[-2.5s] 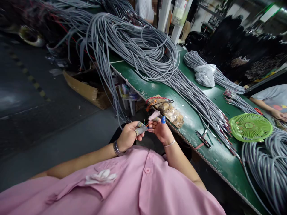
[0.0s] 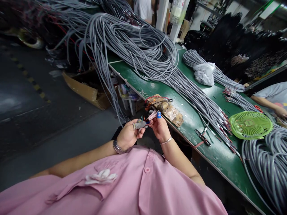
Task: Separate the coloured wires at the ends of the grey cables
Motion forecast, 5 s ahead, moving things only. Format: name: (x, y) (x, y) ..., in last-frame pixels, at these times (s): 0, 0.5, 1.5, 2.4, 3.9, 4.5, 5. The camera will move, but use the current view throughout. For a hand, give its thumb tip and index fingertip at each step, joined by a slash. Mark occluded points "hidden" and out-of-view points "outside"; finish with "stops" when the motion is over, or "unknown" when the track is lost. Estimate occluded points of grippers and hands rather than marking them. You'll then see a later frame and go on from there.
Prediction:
bunch of grey cables with coloured wire ends: (141, 123) (142, 124) (141, 127) (143, 124) (142, 130) (142, 128) (141, 127)
left hand: (144, 124)/(143, 125) (145, 125)/(144, 127) (143, 128)/(142, 130) (145, 125)/(145, 126) (145, 132)/(145, 134) (146, 129)/(145, 130) (143, 128)/(143, 129)
right hand: (158, 112)/(152, 115) (160, 111)/(152, 114) (148, 126)/(150, 127) (160, 111)/(153, 115) (148, 127)/(149, 127) (150, 129)/(151, 128) (147, 126)/(148, 127)

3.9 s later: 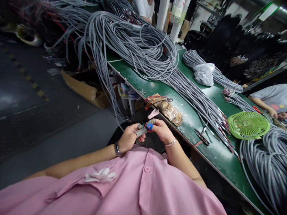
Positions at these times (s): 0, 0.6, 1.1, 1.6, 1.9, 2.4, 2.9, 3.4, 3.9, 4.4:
bunch of grey cables with coloured wire ends: (142, 129) (142, 127) (140, 126) (140, 128) (141, 129) (140, 128) (140, 127) (140, 126) (143, 123) (144, 120)
left hand: (145, 131)/(144, 133) (146, 128)/(145, 129) (143, 127)/(143, 128) (144, 129)/(144, 130) (146, 133)/(145, 135) (144, 130)/(143, 131) (144, 129)/(143, 130) (142, 128)/(142, 129) (146, 126)/(145, 129) (145, 122)/(146, 124)
right hand: (148, 126)/(149, 126) (150, 128)/(150, 127) (147, 125)/(148, 126) (145, 125)/(146, 126) (145, 125)/(146, 126) (144, 126)/(147, 127) (146, 125)/(147, 127) (148, 126)/(149, 127) (156, 115)/(153, 118) (160, 110)/(151, 113)

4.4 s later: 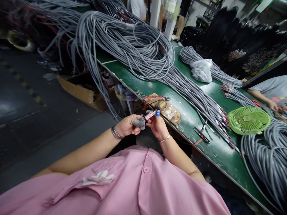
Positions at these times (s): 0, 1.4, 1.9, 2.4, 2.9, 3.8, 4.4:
bunch of grey cables with coloured wire ends: (141, 121) (140, 122) (141, 122) (139, 125) (140, 127) (137, 124) (140, 123)
left hand: (143, 123)/(144, 125) (143, 124)/(142, 127) (143, 124)/(142, 126) (143, 127)/(141, 130) (144, 130)/(143, 132) (141, 125)/(140, 128) (144, 126)/(143, 127)
right hand: (158, 110)/(148, 114) (156, 111)/(148, 114) (157, 110)/(149, 114) (154, 115)/(148, 118) (146, 124)/(147, 124) (157, 114)/(149, 119) (154, 111)/(150, 115)

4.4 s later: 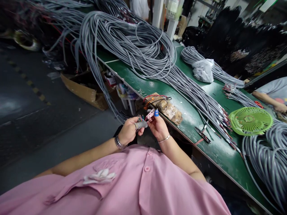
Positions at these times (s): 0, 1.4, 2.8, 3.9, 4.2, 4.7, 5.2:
bunch of grey cables with coloured wire ends: (141, 122) (140, 122) (141, 120) (139, 119) (141, 120) (137, 126) (131, 123)
left hand: (145, 124)/(144, 126) (143, 124)/(142, 126) (144, 123)/(143, 125) (144, 121)/(142, 123) (144, 122)/(143, 124) (139, 128)/(139, 129) (134, 127)/(135, 125)
right hand: (156, 110)/(151, 114) (160, 112)/(150, 117) (159, 110)/(151, 114) (156, 111)/(153, 115) (156, 111)/(152, 113) (159, 119)/(152, 121) (182, 109)/(179, 108)

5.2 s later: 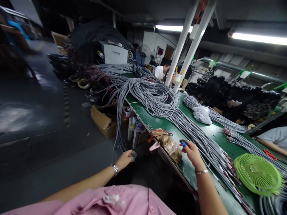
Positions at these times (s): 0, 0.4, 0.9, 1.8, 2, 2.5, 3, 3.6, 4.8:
bunch of grey cables with coloured wire ends: (132, 155) (131, 136) (132, 146) hidden hidden hidden hidden hidden hidden
left hand: (134, 160)/(135, 157) (139, 137)/(139, 135) (155, 119)/(158, 113) (170, 105)/(169, 104) (168, 110)/(169, 106) (170, 123)/(173, 121) (179, 121)/(178, 119) (173, 128)/(168, 127) (178, 125)/(178, 122)
right hand: (180, 145)/(178, 144) (185, 146)/(183, 145) (186, 143)/(184, 143) (185, 143)/(183, 143) (185, 143)/(183, 144) (184, 144)/(182, 143) (186, 144)/(184, 143) (190, 142)/(193, 138) (189, 142)/(191, 139)

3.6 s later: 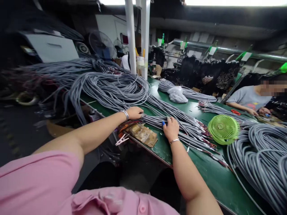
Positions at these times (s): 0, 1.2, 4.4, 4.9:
left hand: (145, 115)/(141, 116) (152, 112)/(153, 108) unknown
right hand: (164, 123)/(167, 118) (164, 123)/(166, 120) (181, 137)/(180, 135) unknown

